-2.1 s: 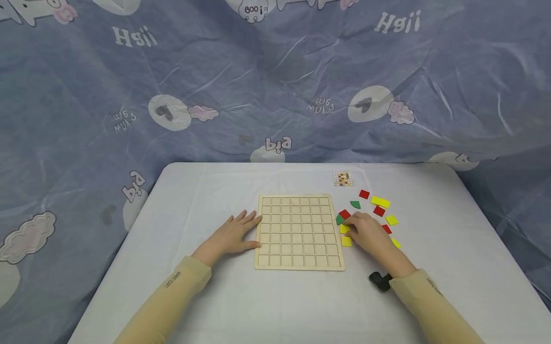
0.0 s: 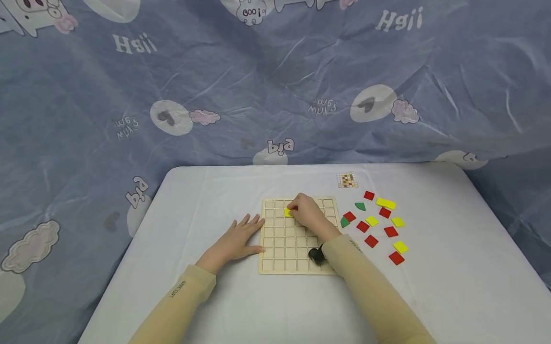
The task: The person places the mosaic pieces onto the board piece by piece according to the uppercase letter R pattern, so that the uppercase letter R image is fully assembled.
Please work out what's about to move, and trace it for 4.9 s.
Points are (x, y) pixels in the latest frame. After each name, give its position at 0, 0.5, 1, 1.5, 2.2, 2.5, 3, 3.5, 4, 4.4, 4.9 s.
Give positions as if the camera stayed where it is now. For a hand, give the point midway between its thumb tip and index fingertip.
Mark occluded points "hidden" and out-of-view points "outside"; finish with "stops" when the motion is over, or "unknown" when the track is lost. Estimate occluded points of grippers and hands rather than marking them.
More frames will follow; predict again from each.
red square tile: (350, 217) (350, 217) (350, 218) (353, 217) (304, 207) (301, 211) stops
right hand: (294, 210) (339, 205) (354, 218) (356, 220) (310, 207) (306, 209) (306, 211) (343, 203) (372, 216) (379, 221) (380, 223)

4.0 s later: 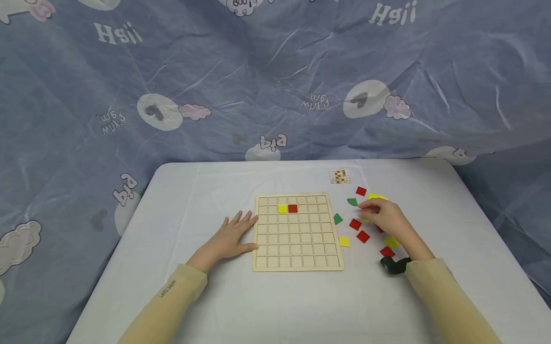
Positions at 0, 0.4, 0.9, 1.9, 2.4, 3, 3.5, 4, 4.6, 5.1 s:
yellow square tile: (365, 219) (365, 217) (366, 216) (319, 202) (304, 207) stops
green quarter-circle tile: (337, 219) (337, 219) (337, 219) (337, 219) (337, 219) (337, 219) (337, 219) (337, 219) (342, 222) (326, 204)
right hand: (365, 212) (371, 217) (372, 219) (326, 202) (309, 204) (311, 206) (339, 211) (341, 220) (345, 226) (332, 204)

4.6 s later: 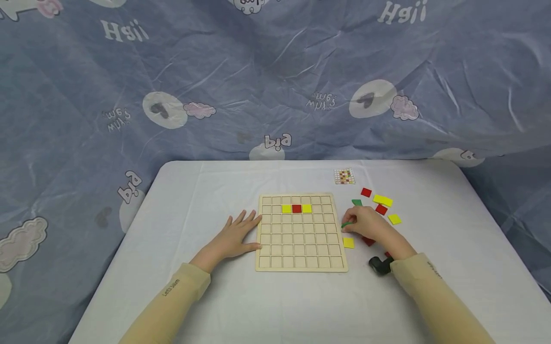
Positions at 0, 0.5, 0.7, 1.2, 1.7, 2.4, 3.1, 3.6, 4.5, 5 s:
green quarter-circle tile: (347, 224) (331, 205) (323, 205) (316, 207) stops
red square tile: (362, 226) (362, 226) (362, 226) (362, 226) (362, 226) (362, 226) (364, 226) (349, 219) (319, 217) (319, 218)
right hand: (350, 227) (336, 204) (329, 204) (321, 206) (323, 208) (359, 214) (366, 229) (352, 221) (325, 214) (329, 212)

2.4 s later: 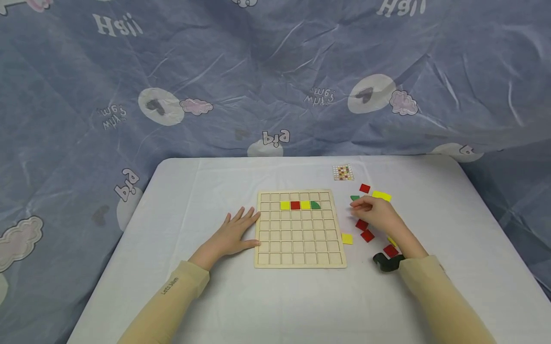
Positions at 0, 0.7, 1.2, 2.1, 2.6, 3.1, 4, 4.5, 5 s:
red square tile: (362, 225) (362, 223) (348, 216) (318, 214) stops
green quarter-circle tile: (355, 198) (355, 198) (355, 198) (355, 198) (355, 198) (355, 198) (356, 200) (339, 208) (319, 223)
right hand: (357, 210) (364, 226) (351, 218) (323, 211) (327, 209) (360, 198) (360, 202) (344, 208) (326, 222)

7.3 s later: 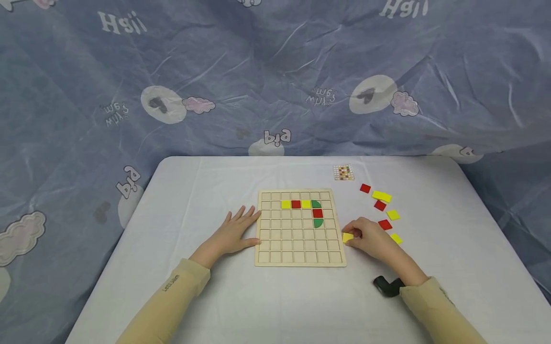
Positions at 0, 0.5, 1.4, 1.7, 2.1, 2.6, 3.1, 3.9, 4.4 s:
yellow square tile: (348, 237) (344, 225) (308, 224) stops
red square tile: (368, 235) (368, 235) (368, 235) (368, 235) (368, 235) (368, 235) (366, 235) (360, 229) (327, 214)
right hand: (350, 239) (349, 227) (315, 223) (314, 222) (320, 219) (357, 220) (368, 235) (364, 231) (331, 216)

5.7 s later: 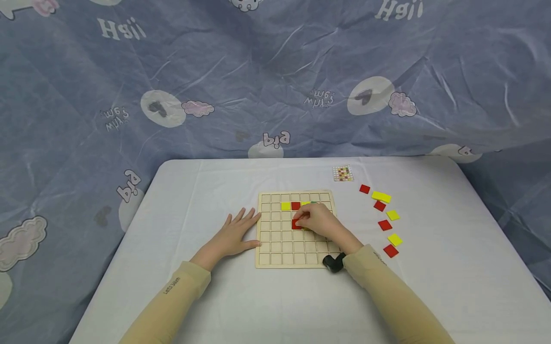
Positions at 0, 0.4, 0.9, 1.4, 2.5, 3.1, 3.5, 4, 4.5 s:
yellow square tile: hidden hidden hidden hidden (394, 238) (351, 220) (311, 215) (292, 217) (287, 225)
right hand: (301, 222) (303, 222) (309, 217) (358, 217) (399, 241) (358, 220) (317, 213) (297, 216) (291, 224)

